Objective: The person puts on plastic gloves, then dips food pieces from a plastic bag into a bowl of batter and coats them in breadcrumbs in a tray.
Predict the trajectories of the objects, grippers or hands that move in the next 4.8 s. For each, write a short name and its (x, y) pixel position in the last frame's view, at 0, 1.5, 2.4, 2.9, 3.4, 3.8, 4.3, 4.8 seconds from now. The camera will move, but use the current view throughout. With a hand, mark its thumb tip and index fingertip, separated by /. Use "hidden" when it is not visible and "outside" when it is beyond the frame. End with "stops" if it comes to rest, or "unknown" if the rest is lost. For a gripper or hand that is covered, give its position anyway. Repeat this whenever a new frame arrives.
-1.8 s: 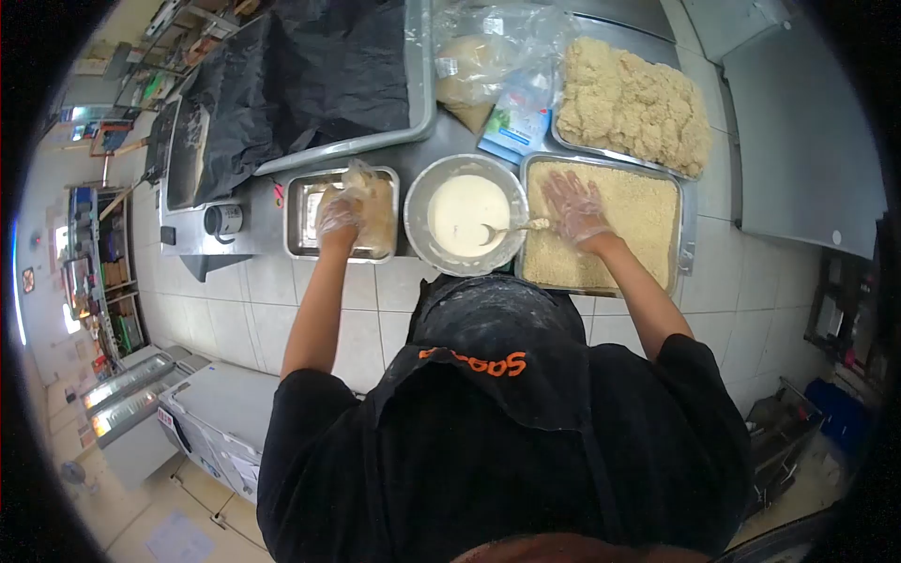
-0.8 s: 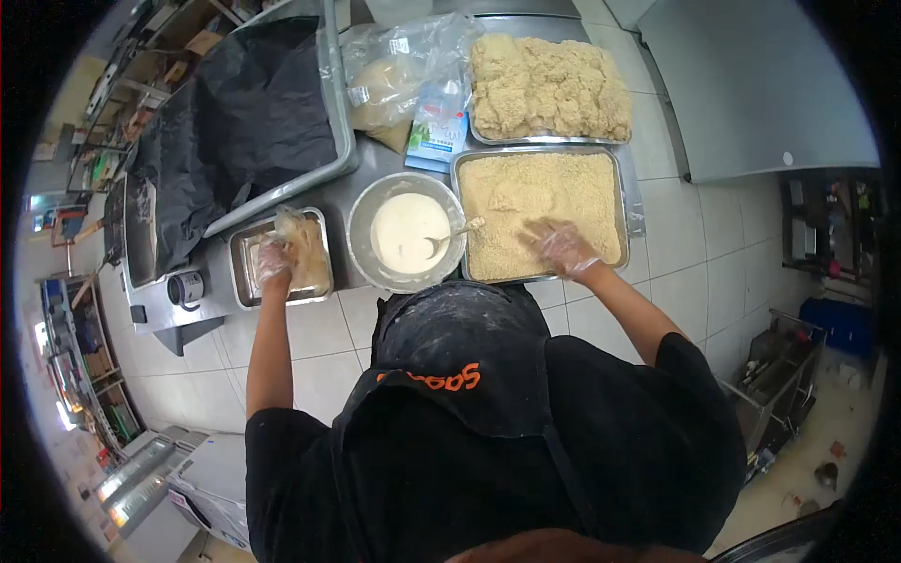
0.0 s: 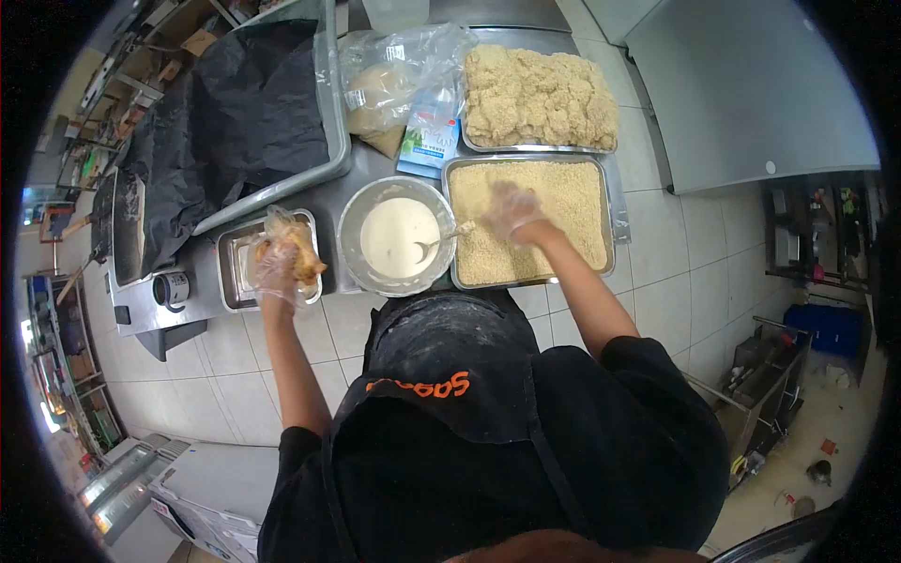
metal spoon: (439, 241) (439, 241) (439, 241) (439, 241) (425, 234) (416, 251) (433, 257) (441, 244)
chicken fillet piece: (512, 205) (557, 196) (538, 78) hidden hidden hidden hidden hidden
chicken fillet piece: (304, 262) (373, 245) (379, 250) (370, 226) (395, 262) (381, 236) (397, 255) (381, 242)
left hand: (289, 245)/(290, 236) (375, 242)/(372, 241) (385, 244)/(375, 246) (372, 247)/(366, 228) (387, 251)/(380, 244) (394, 260)/(382, 256) (393, 250)/(382, 240) (376, 235)/(364, 236)
right hand: (490, 216)/(498, 185) (554, 206)/(557, 188) (545, 68)/(531, 56) (465, 204)/(456, 201) (456, 230)/(456, 226) (447, 243)/(445, 244) (469, 250)/(471, 247) (560, 217)/(566, 204)

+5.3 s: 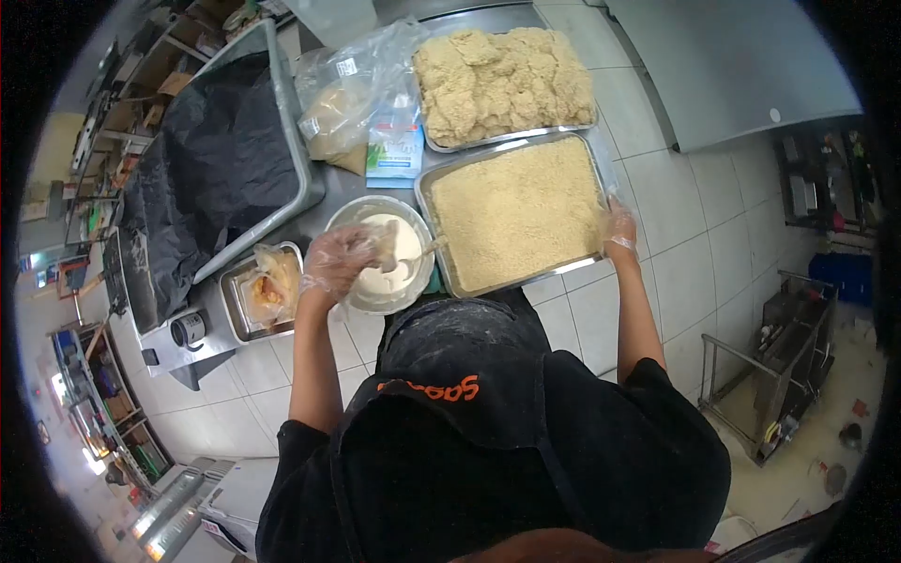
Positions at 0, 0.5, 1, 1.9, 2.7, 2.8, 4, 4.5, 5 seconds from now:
chicken fillet piece: (383, 246) (492, 204) (492, 204) (492, 204) (492, 204) (492, 204) (492, 204) (526, 197) (522, 191)
chicken fillet piece: hidden hidden hidden hidden (265, 302) (264, 302) (298, 309) (325, 311) (317, 289)
left hand: (380, 249)/(372, 236) (409, 210)/(401, 203) (289, 289)/(284, 284) (273, 285)/(261, 276) (259, 287)/(254, 283) (257, 289)/(252, 283) (285, 280)/(288, 280) (323, 287)/(317, 286) (337, 298)/(324, 276)
right hand: (607, 211)/(617, 195) (542, 226)/(552, 203) (542, 194)/(532, 170) (474, 223)/(466, 190) (506, 234)/(489, 218) (516, 244)/(496, 232) (479, 223)/(484, 178) (519, 190)/(524, 193) (511, 205)/(521, 177)

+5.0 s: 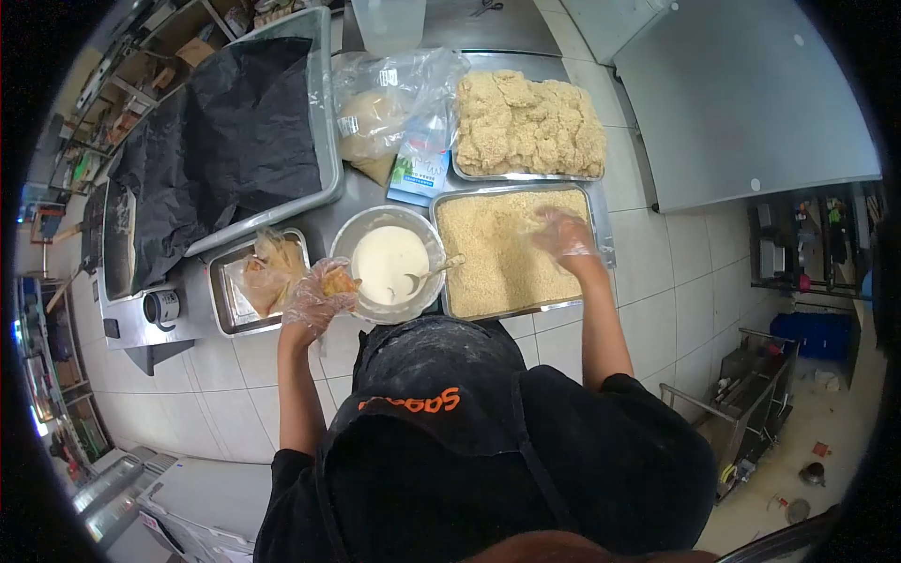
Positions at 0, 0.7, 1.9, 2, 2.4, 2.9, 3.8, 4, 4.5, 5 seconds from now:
chicken fillet piece: (542, 225) (536, 131) hidden hidden hidden hidden hidden hidden hidden hidden
chicken fillet piece: (338, 283) (351, 276) (388, 279) (382, 267) (375, 256) (387, 272) (484, 252) (503, 247) stops
left hand: (359, 296)/(346, 272) (355, 255)/(350, 251) (382, 273)/(376, 269) (372, 264)/(363, 261) (396, 284)/(383, 285) (375, 261)/(360, 262) (478, 252)/(458, 236) (484, 247)/(460, 231) (318, 263)/(305, 262) (273, 270)/(267, 264)
right hand: (532, 236)/(542, 213) (550, 142)/(544, 126) (449, 260)/(446, 256) (445, 264)/(443, 258) (442, 280)/(441, 273) (465, 277)/(466, 269) (597, 259)/(607, 244) (564, 273)/(578, 250) (542, 234)/(537, 211) (491, 272)/(488, 233)

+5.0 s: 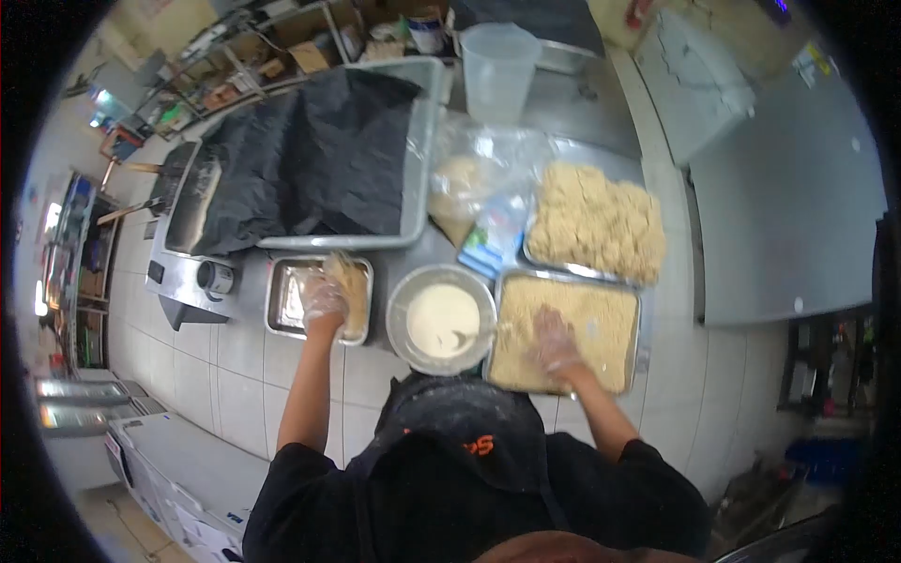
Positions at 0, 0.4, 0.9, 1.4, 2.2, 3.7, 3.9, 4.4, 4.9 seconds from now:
chicken fillet piece: (549, 335) (549, 335) (549, 335) (566, 326) (549, 311) (558, 318) (558, 318) (589, 328) (598, 324)
left hand: (336, 289)/(332, 281) (351, 292)/(351, 278) (342, 312)/(343, 304) (312, 294)/(309, 283) (325, 291)/(322, 281) (324, 287)/(323, 273) (320, 292)/(324, 278) (308, 285)/(305, 280) (308, 284)/(299, 274)
right hand: (533, 351)/(540, 315) (519, 352)/(525, 312) (528, 345)/(532, 310) (564, 320)/(567, 316) (562, 334)/(558, 315) (533, 322)/(556, 292) (543, 322)/(560, 295) (584, 322)/(582, 331) (591, 327)/(598, 315)

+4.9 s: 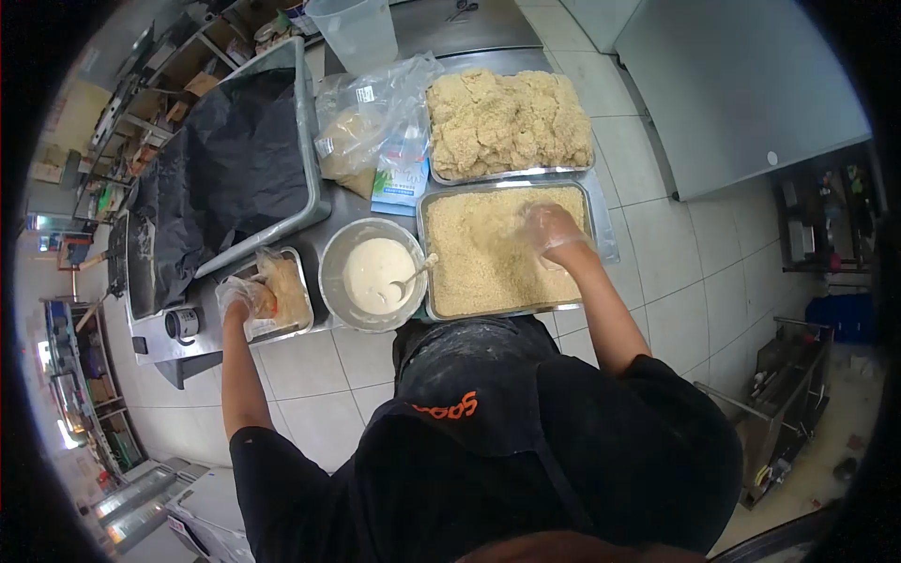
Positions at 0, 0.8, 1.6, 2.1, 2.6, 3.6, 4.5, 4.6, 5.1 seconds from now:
chicken fillet piece: (529, 225) (531, 67) (521, 90) hidden hidden hidden hidden hidden hidden
chicken fillet piece: (262, 300) (267, 311) (263, 304) (258, 302) (300, 275) (377, 284) (372, 291) (382, 291) (363, 292)
left hand: (254, 292)/(244, 288) (256, 291)/(248, 289) (244, 292)/(242, 282) (229, 305)/(219, 308) (268, 269)/(275, 268) (354, 282)/(353, 280) (371, 283)/(353, 290) (363, 283)/(349, 288) (353, 293)/(339, 290)
right hand: (525, 231)/(530, 216) (556, 70)/(545, 55) (522, 110)/(517, 83) (502, 149)/(499, 124) (420, 255)/(424, 241) (421, 263)/(418, 259) (433, 267)/(440, 267) (434, 273)/(442, 267) (568, 235)/(581, 216)

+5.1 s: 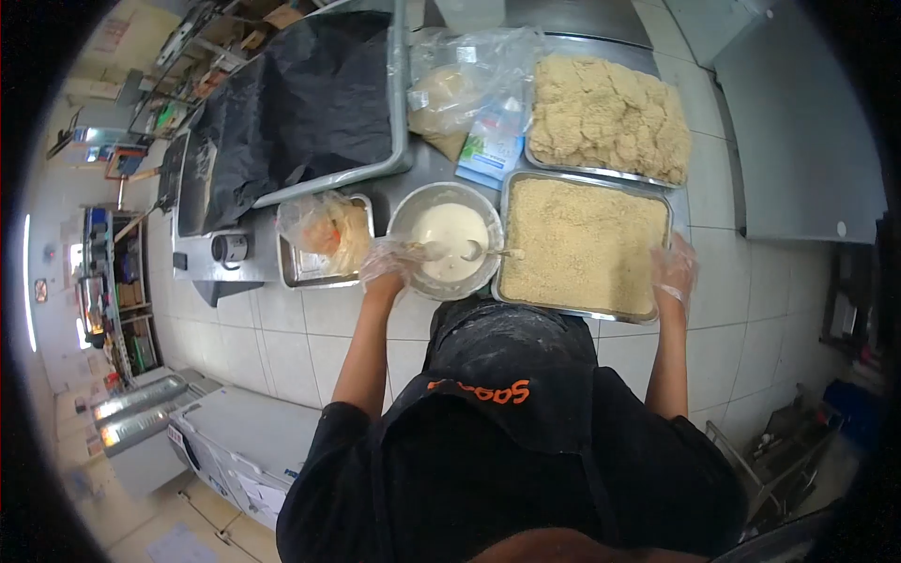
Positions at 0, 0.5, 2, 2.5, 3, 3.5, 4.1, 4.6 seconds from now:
chicken fillet piece: (427, 252) (487, 234) (564, 240) (564, 240) (559, 243) (571, 232) stops
left hand: (422, 256)/(406, 249) (505, 245)/(486, 230) (293, 219)/(293, 213) (304, 235)/(306, 230) (320, 232)/(317, 228) (324, 231)/(314, 219) (320, 224)/(307, 218) (300, 234)/(292, 228)
right hand: (649, 252)/(665, 236) (675, 284)/(680, 269) (532, 271)/(536, 221) (555, 240)/(556, 217) (564, 262)/(560, 237) (593, 280)/(579, 264) (592, 243)/(600, 221) (545, 253)/(558, 207)

